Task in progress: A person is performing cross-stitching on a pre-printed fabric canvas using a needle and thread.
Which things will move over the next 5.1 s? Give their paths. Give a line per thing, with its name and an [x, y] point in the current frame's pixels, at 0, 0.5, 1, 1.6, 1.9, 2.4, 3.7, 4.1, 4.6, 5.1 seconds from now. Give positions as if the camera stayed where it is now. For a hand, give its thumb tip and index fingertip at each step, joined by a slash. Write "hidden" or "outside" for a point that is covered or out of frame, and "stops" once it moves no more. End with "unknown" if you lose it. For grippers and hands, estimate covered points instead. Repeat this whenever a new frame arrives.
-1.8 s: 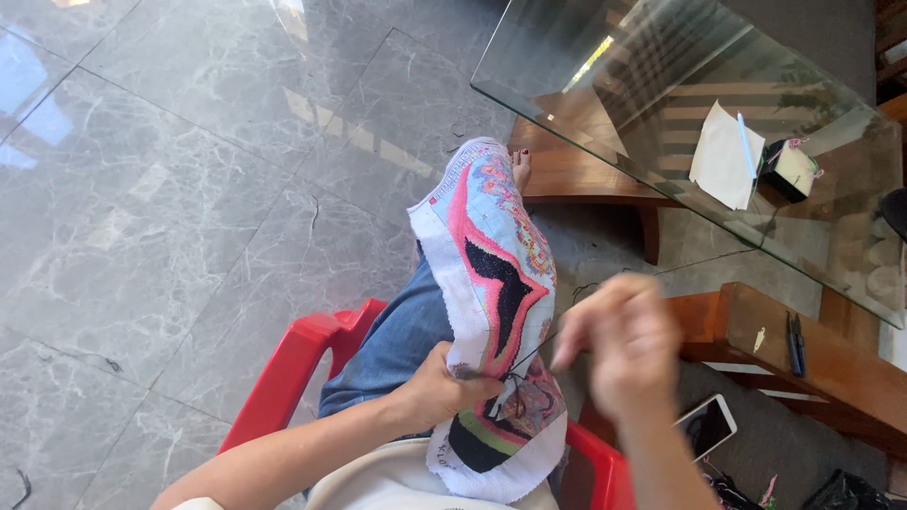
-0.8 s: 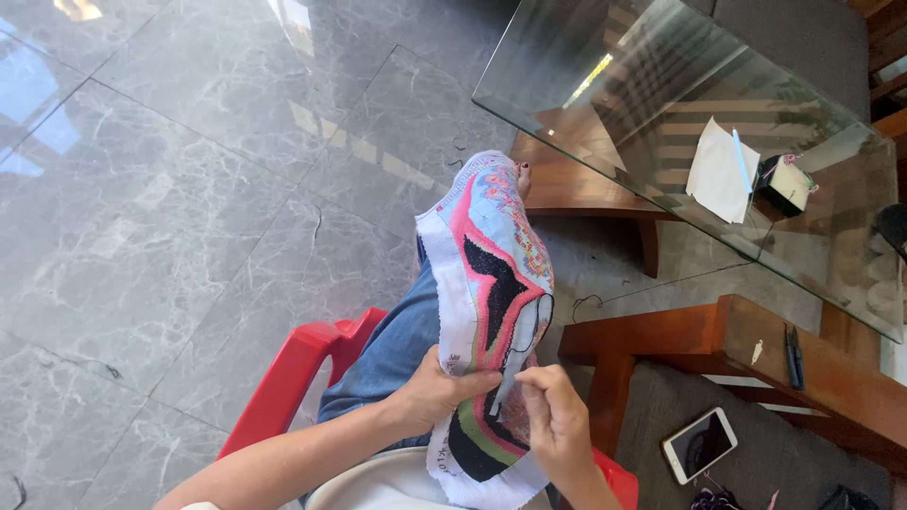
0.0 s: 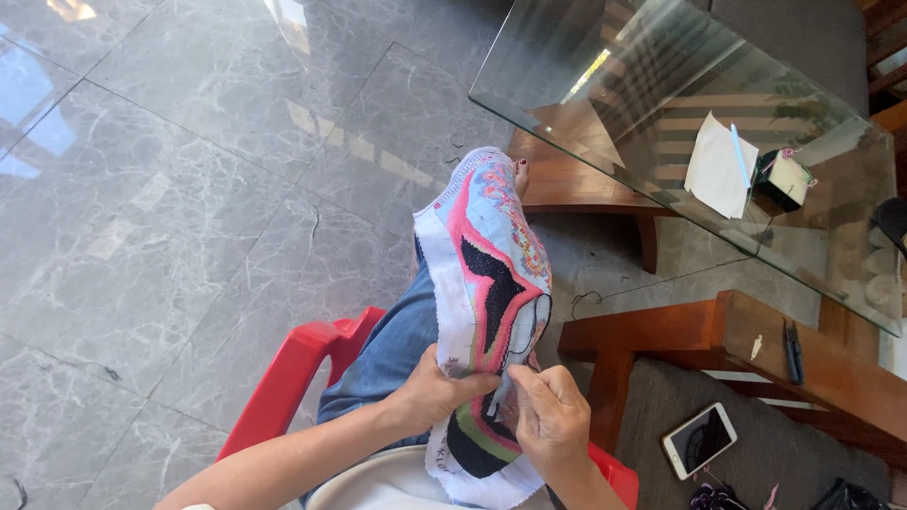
needle with black thread: [507, 371] [501, 368] [502, 371] [504, 376] [511, 378] [513, 377] [509, 378] [510, 381] [530, 428] [537, 423]
left hand: [500, 378]/[503, 349] [494, 368]/[508, 344] [496, 372]/[506, 347] [497, 380]/[506, 351] [503, 380]/[502, 370] [502, 380]/[501, 369] [500, 383]/[506, 358] [507, 391]/[508, 367] stops
right hand: [517, 380]/[514, 364] [513, 376]/[506, 365] [511, 380]/[507, 367] [512, 384]/[509, 375] [516, 385]/[518, 379] [521, 391]/[520, 379] [518, 387]/[517, 381] [517, 384]/[515, 377] [564, 470]/[570, 467] unknown

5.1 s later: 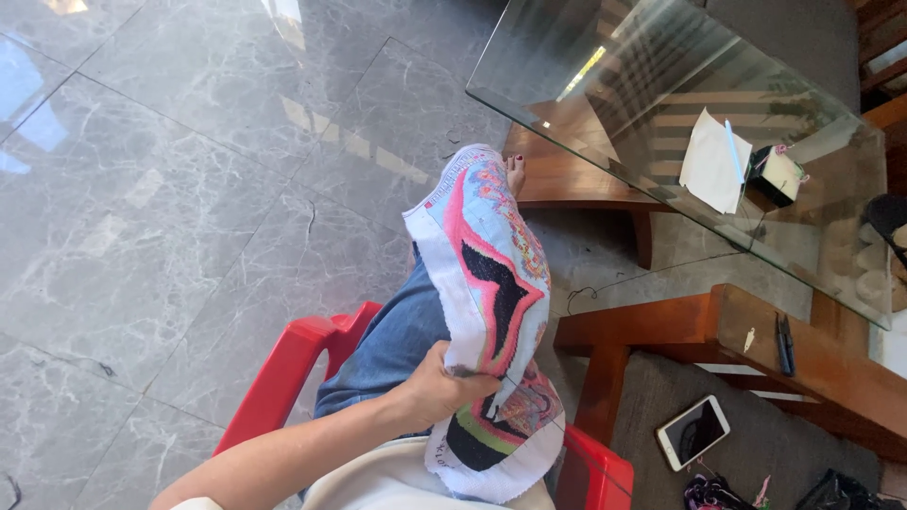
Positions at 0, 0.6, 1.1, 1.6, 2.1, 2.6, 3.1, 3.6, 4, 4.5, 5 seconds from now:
needle with black thread: [530, 415] [539, 408] [504, 376] [503, 375] [501, 373] [497, 367] [497, 368] [497, 371] [498, 374] [507, 377] [489, 378]
left hand: [501, 383]/[507, 356] [496, 371]/[494, 336] [498, 380]/[495, 362] [497, 380]/[498, 360] [499, 379]/[481, 389] [490, 368]/[502, 352] [489, 372]/[498, 349] [491, 377]/[503, 354] [491, 381]/[504, 358] [500, 384]/[500, 366] [501, 392]/[503, 368]

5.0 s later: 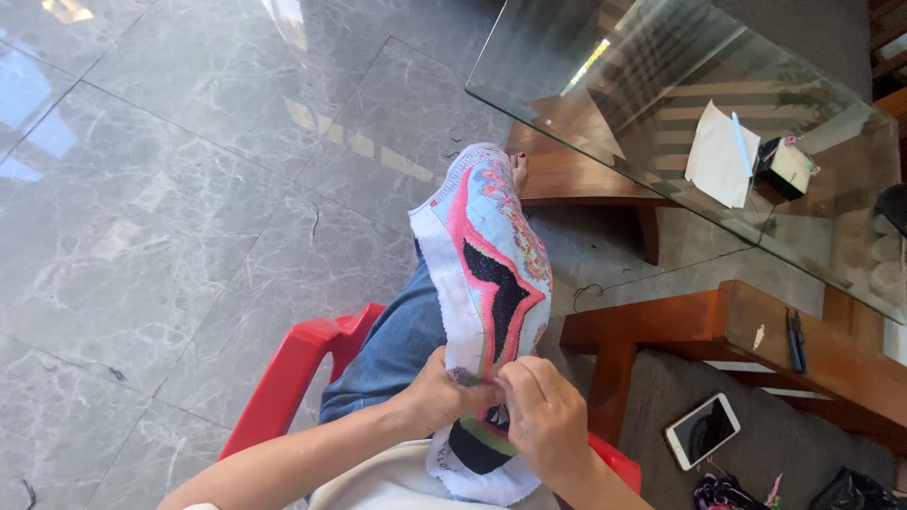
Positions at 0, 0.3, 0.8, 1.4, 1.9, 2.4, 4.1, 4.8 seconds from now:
needle with black thread: [495, 378] [558, 367] [855, 281] [522, 360] [508, 368] [506, 367] hidden [504, 376]
left hand: [507, 392]/[508, 368] [502, 396]/[508, 371] [500, 394]/[507, 367] [499, 387]/[505, 355] [501, 371]/[501, 350] [500, 371]/[504, 348] [496, 380]/[501, 350] [500, 384]/[500, 363]
right hand: [496, 380]/[504, 374] [617, 328]/[614, 324] outside/[873, 307] [528, 372]/[522, 364] [517, 376]/[511, 369] [518, 381]/[512, 362] [652, 488]/[658, 477] [515, 390]/[512, 371]

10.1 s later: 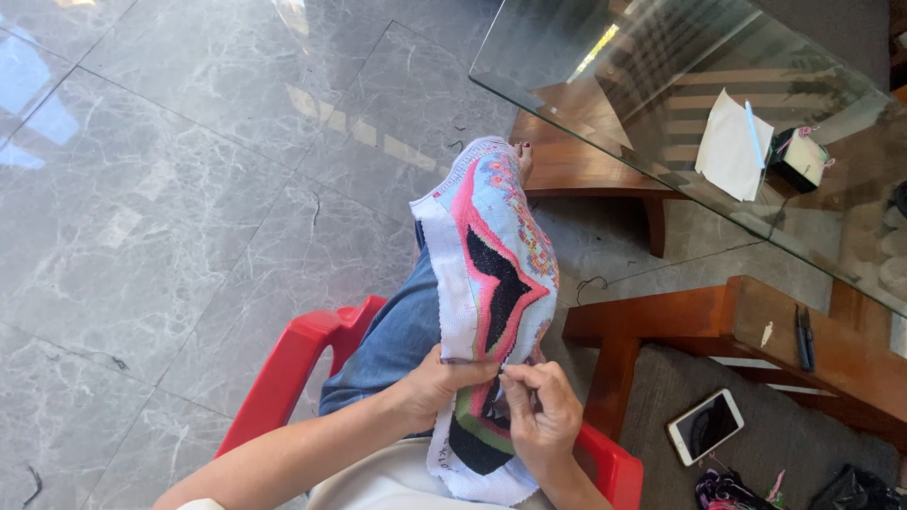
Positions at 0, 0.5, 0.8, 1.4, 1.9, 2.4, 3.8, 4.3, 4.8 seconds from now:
needle with black thread: [502, 370] [513, 372] [496, 369] [783, 136] [516, 354] [506, 355] [506, 362] [507, 366] [508, 370]
left hand: [499, 371]/[508, 348] [505, 390]/[511, 350] [506, 393]/[499, 378] [499, 389]/[507, 359] [496, 380]/[503, 342] [496, 362]/[503, 331] [496, 364]/[505, 334] [498, 368]/[509, 344] [500, 375]/[511, 354]
right hand: [506, 379]/[508, 371] [517, 377]/[520, 369] [504, 370]/[506, 365] [880, 129]/[839, 167] [528, 361]/[518, 356] [517, 368]/[513, 350] [515, 369]/[512, 361] [517, 375]/[515, 369] [515, 379]/[517, 372]

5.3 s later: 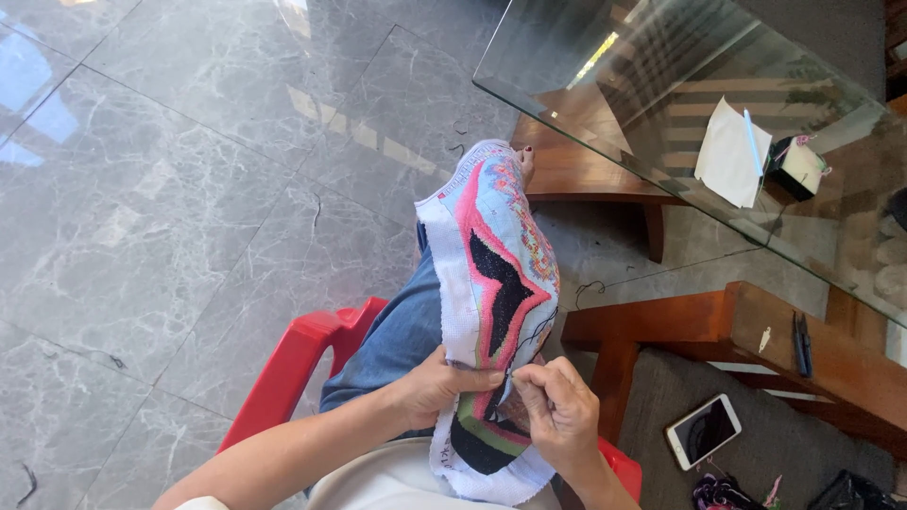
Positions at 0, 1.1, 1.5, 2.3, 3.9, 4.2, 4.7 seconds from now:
needle with black thread: [512, 374] [511, 372] [512, 376] [523, 378] [648, 468] [513, 376] [517, 377]
right hand: [519, 381]/[519, 377] [523, 383]/[516, 369] [522, 387]/[518, 375] [531, 385]/[528, 384] [642, 473]/[631, 448] [520, 392]/[514, 383] [526, 388]/[523, 376]

